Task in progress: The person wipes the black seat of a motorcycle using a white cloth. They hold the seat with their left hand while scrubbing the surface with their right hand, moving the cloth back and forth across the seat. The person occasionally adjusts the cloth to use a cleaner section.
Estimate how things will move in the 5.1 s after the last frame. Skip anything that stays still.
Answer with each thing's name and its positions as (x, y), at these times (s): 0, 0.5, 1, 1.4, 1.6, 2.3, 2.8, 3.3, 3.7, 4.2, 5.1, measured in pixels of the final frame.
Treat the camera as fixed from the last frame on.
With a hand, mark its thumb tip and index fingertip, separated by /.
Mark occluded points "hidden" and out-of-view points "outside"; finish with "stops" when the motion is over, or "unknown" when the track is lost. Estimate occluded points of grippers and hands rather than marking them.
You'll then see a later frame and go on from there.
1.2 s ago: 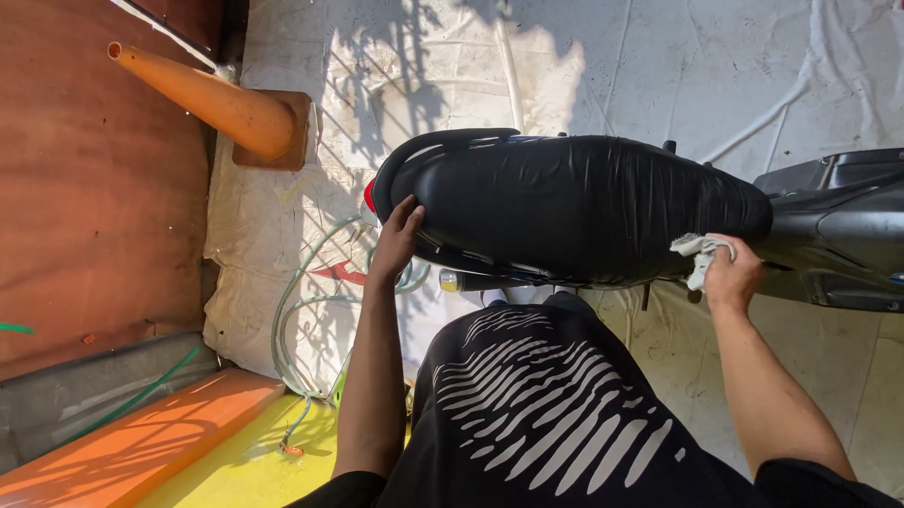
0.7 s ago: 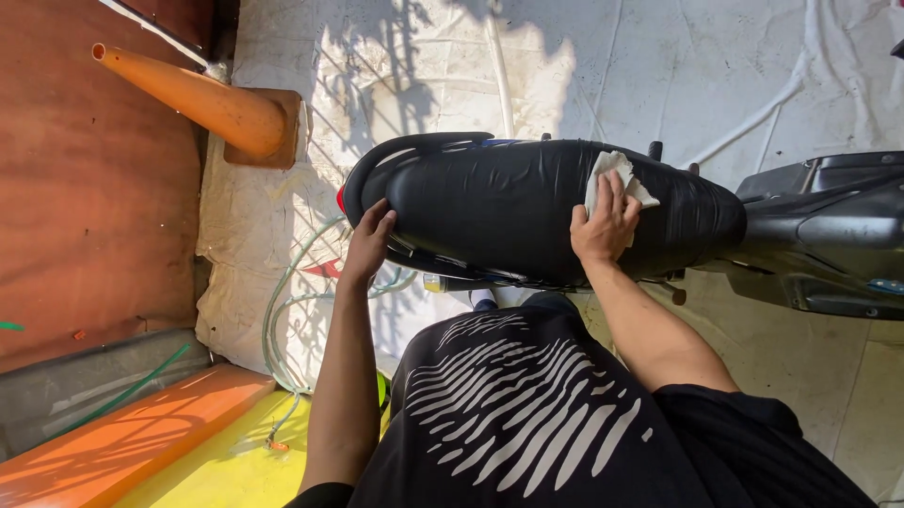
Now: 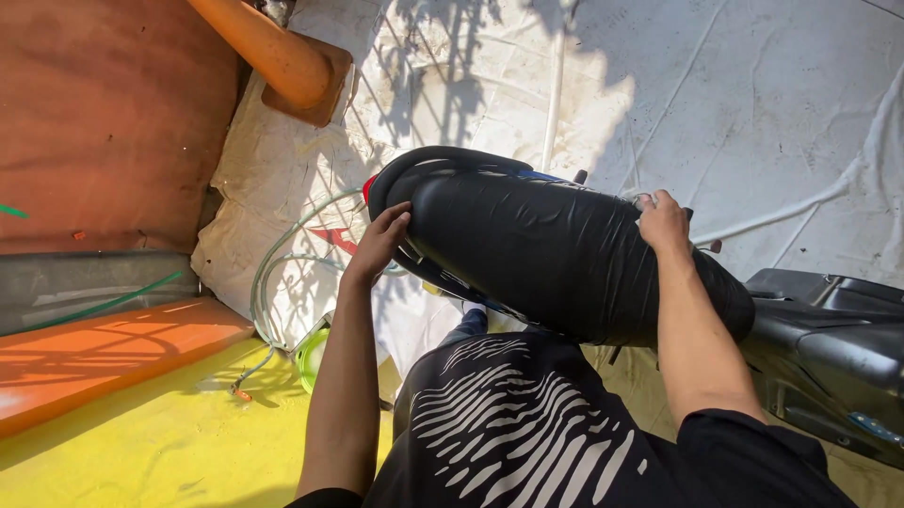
white cloth: (643, 202) (461, 177) (670, 237) (614, 190) (509, 173) (641, 224) (418, 206) (680, 248) (458, 174) (595, 201) (630, 215)
left hand: (410, 214)/(410, 203) (409, 216)/(406, 203) (398, 218)/(399, 204) (392, 221)/(395, 205) (393, 226)/(393, 210) (390, 227)/(391, 210) (381, 222)/(385, 208) (386, 223)/(390, 209) (381, 207)/(387, 198) (393, 207)/(381, 195) (432, 226)/(371, 197)
right hand: (644, 195)/(647, 197) (448, 196)/(434, 177) (672, 227)/(665, 215) (615, 186)/(619, 186) (511, 173)/(510, 167) (634, 233)/(634, 212) (420, 241)/(384, 223) (676, 264)/(672, 239) (449, 197)/(425, 171) (610, 208)/(587, 192) (650, 238)/(626, 214)

